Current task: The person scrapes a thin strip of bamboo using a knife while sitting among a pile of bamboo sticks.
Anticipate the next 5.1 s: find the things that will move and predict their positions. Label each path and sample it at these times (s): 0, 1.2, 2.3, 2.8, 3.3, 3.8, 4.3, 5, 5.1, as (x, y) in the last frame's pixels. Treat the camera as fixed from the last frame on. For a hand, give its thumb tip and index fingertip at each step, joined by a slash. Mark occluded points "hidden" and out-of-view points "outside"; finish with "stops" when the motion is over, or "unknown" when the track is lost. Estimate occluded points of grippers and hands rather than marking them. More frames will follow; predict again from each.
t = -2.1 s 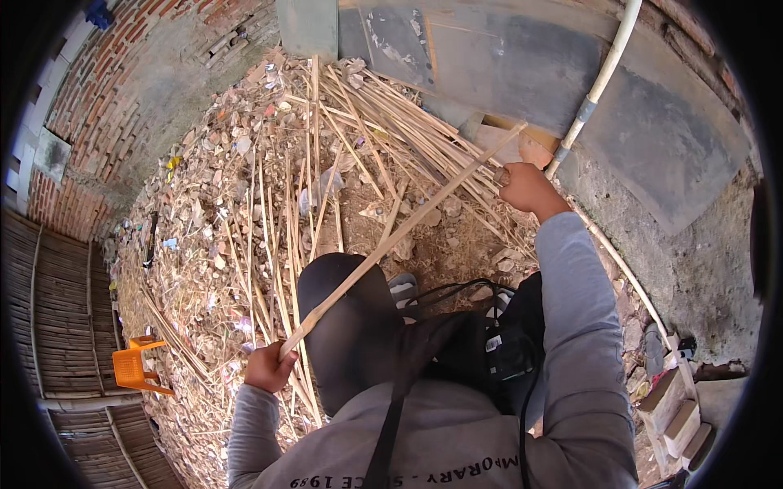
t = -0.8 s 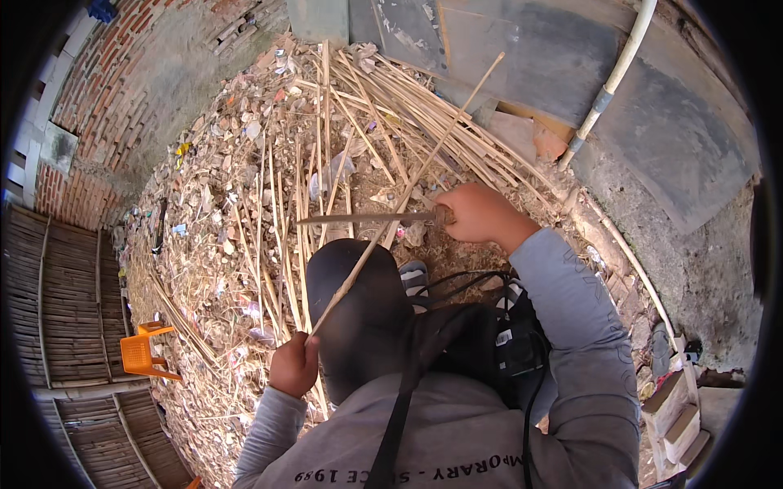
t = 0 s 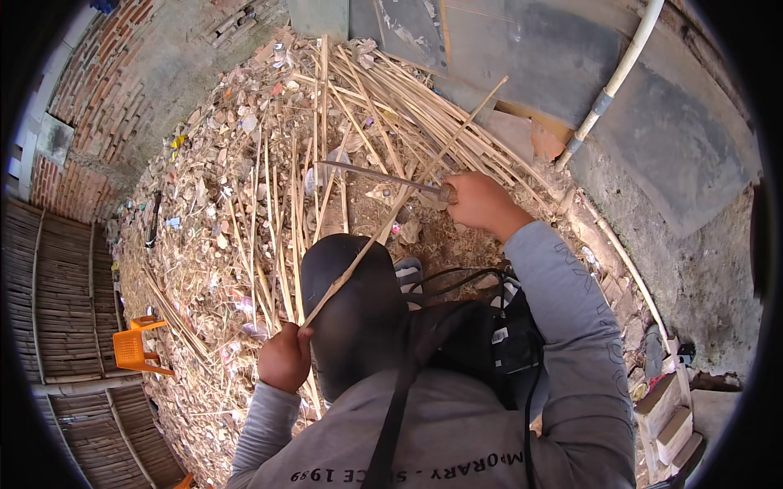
thin flat bamboo strip: (380, 230) (380, 229) (384, 225) (388, 227) (375, 245) (382, 239) (375, 232) (369, 235) (366, 238)
machete with wooden handle: (391, 180) (358, 220) (395, 176) (419, 159) (387, 202) (436, 154) (414, 154) (412, 180) (402, 187)
left hand: (308, 331)/(297, 339) (309, 330)/(297, 339) (309, 329)/(297, 337) (304, 328)/(292, 338) (288, 349)/(280, 359) (282, 340)/(274, 348) (265, 352)/(267, 346) (261, 360)/(256, 365) (255, 365)/(252, 369)
right hand: (453, 206)/(449, 190) (438, 221)/(431, 208) (461, 202)/(456, 186) (479, 189)/(475, 170) (458, 216)/(449, 194) (482, 194)/(478, 173) (472, 191)/(472, 172) (482, 195)/(474, 182) (477, 201)/(468, 187)

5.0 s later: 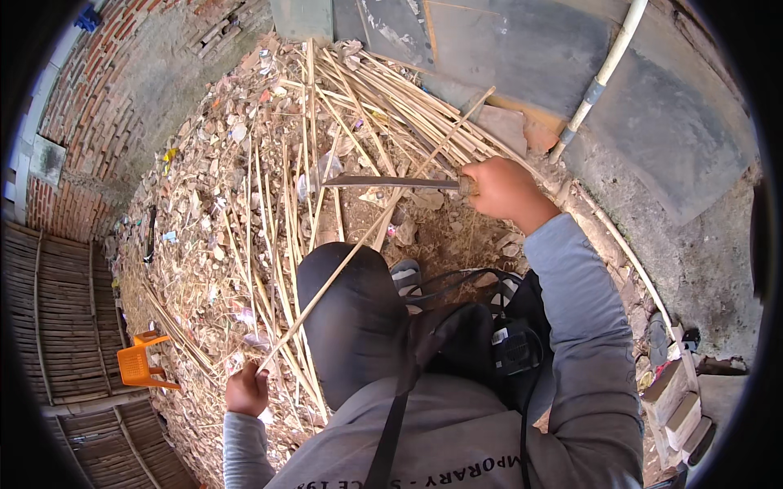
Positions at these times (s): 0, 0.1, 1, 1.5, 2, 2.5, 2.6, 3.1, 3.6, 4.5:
machete with wooden handle: (404, 182) (394, 190) (399, 182) (391, 186) (456, 147) (477, 144) (467, 145) (410, 164) (402, 171) (413, 158)
left hand: (262, 371)/(258, 375) (257, 376)/(254, 380) (250, 378)/(245, 382) (253, 376)/(246, 379) (249, 371)/(238, 379) (251, 373)/(244, 384) (252, 375)/(246, 386) (255, 373)/(250, 389) (255, 373)/(250, 385) (265, 365)/(270, 353)
right hand: (476, 195)/(467, 181) (470, 201)/(461, 186) (469, 202)/(463, 183) (466, 198)/(463, 187) (493, 181)/(490, 168) (500, 177)/(497, 159) (497, 178)/(494, 160) (475, 197)/(467, 175) (478, 196)/(470, 180) (475, 189)/(474, 174)

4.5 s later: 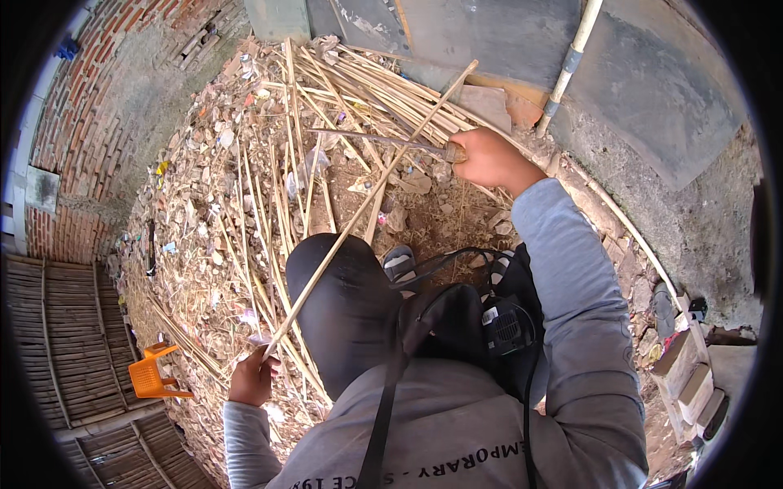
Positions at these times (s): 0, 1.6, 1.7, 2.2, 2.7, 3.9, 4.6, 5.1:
thin flat bamboo strip: (352, 224) (374, 221) (375, 221) (360, 244) (357, 239) (349, 238) (297, 206) (305, 122)
machete with wooden handle: (391, 142) (403, 152) (414, 139) (423, 141) (452, 132) (501, 75) (383, 156) (417, 90)
left hand: (266, 361)/(271, 348) (302, 331)/(294, 337) (301, 330)/(292, 337) (264, 360)/(256, 364) (261, 363)/(255, 365) (253, 359)/(244, 360) (287, 226)/(269, 214) (296, 180)/(230, 158)
right hand: (458, 167)/(455, 152) (472, 172)/(469, 150) (475, 168)/(472, 148) (471, 182)/(473, 168) (482, 163)/(481, 148) (513, 135)/(521, 131) (432, 196)/(433, 180) (441, 153)/(448, 148)

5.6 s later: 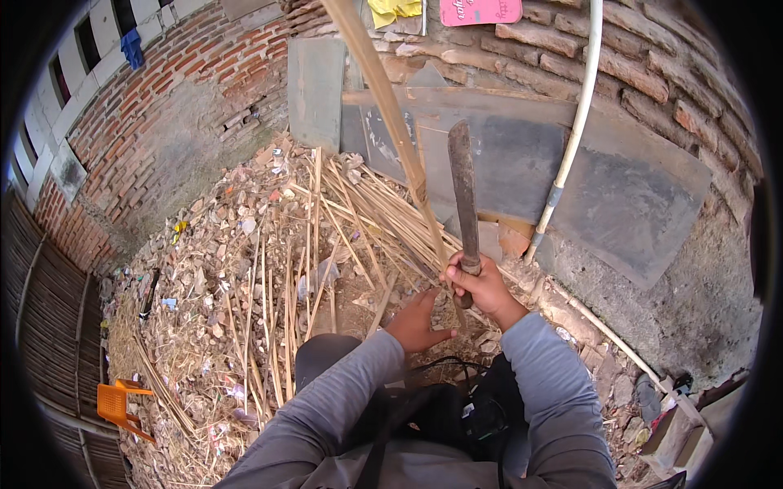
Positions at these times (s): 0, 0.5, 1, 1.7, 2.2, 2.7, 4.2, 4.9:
thin flat bamboo strip: (404, 147) (460, 128) (312, 146) (372, 322) (367, 318) (358, 320) (363, 328) (366, 328)
machete with wooden handle: (465, 202) (530, 189) (508, 183) (377, 307) (376, 297) (361, 302) (368, 305) (365, 308)
left hand: (453, 332)/(438, 291) (413, 260)/(413, 263) (261, 319)/(269, 336) (310, 411)/(301, 424) (311, 405)/(303, 418) (308, 400)/(304, 416) (302, 411)/(294, 420) (304, 409)/(295, 421)
right hand: (448, 269)/(450, 269) (491, 237)/(489, 236) (486, 242)/(494, 246) (434, 318)/(433, 305) (428, 313)/(425, 302) (421, 314)/(418, 305) (424, 314)/(428, 301) (423, 313)/(427, 302)

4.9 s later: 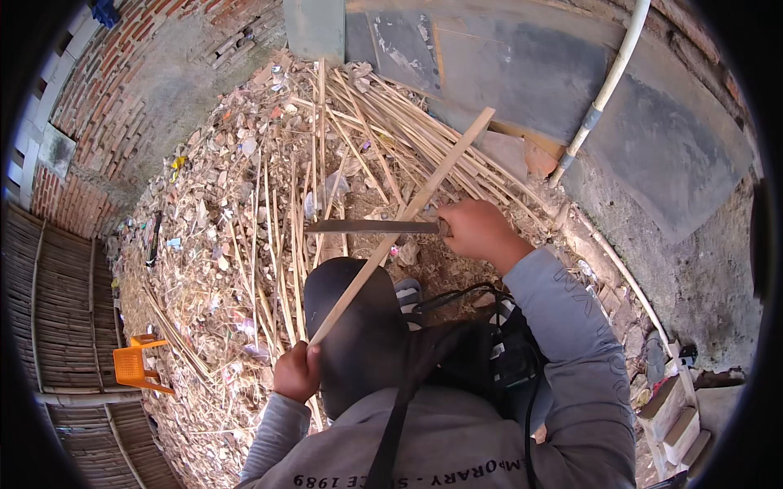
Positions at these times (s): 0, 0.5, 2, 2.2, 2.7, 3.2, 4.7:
machete with wooden handle: (382, 226) (406, 189) (391, 205) (409, 189) (395, 200) (408, 192) (406, 199)
left hand: (316, 346)/(307, 359) (314, 342)/(310, 358) (315, 345)/(305, 359) (310, 351)/(305, 364) (301, 356)/(301, 375) (301, 355)/(297, 363) (303, 342)/(293, 354)
right hand: (448, 232)/(452, 220) (461, 224)/(458, 208) (461, 221)/(459, 205) (468, 217)/(466, 201) (458, 224)/(461, 209) (467, 218)/(465, 199) (467, 224)/(463, 216)

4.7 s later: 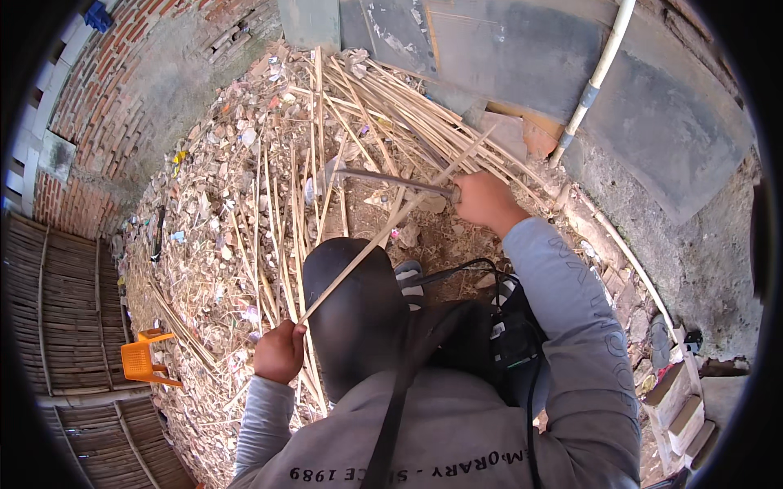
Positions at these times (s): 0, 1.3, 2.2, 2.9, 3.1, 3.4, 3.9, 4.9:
thin flat bamboo strip: (380, 235) (376, 233) (381, 229) (377, 219) (383, 228) (375, 225) (383, 232) (364, 235)
machete with wooden handle: (401, 182) (393, 181) (408, 169) (405, 160) (445, 148) (431, 148) (470, 154) (483, 146)
left hand: (302, 328)/(293, 340) (303, 330)/(293, 342) (301, 329)/(295, 340) (299, 332)/(292, 343) (299, 331)/(292, 342) (294, 337)/(288, 347) (290, 340)/(285, 350) (187, 304)/(297, 209)
right hand: (463, 205)/(459, 197) (462, 201)/(462, 187) (466, 197)/(465, 178) (471, 186)/(470, 173) (485, 183)/(485, 175) (482, 185)/(481, 174) (494, 181)/(492, 169) (499, 175)/(501, 160)

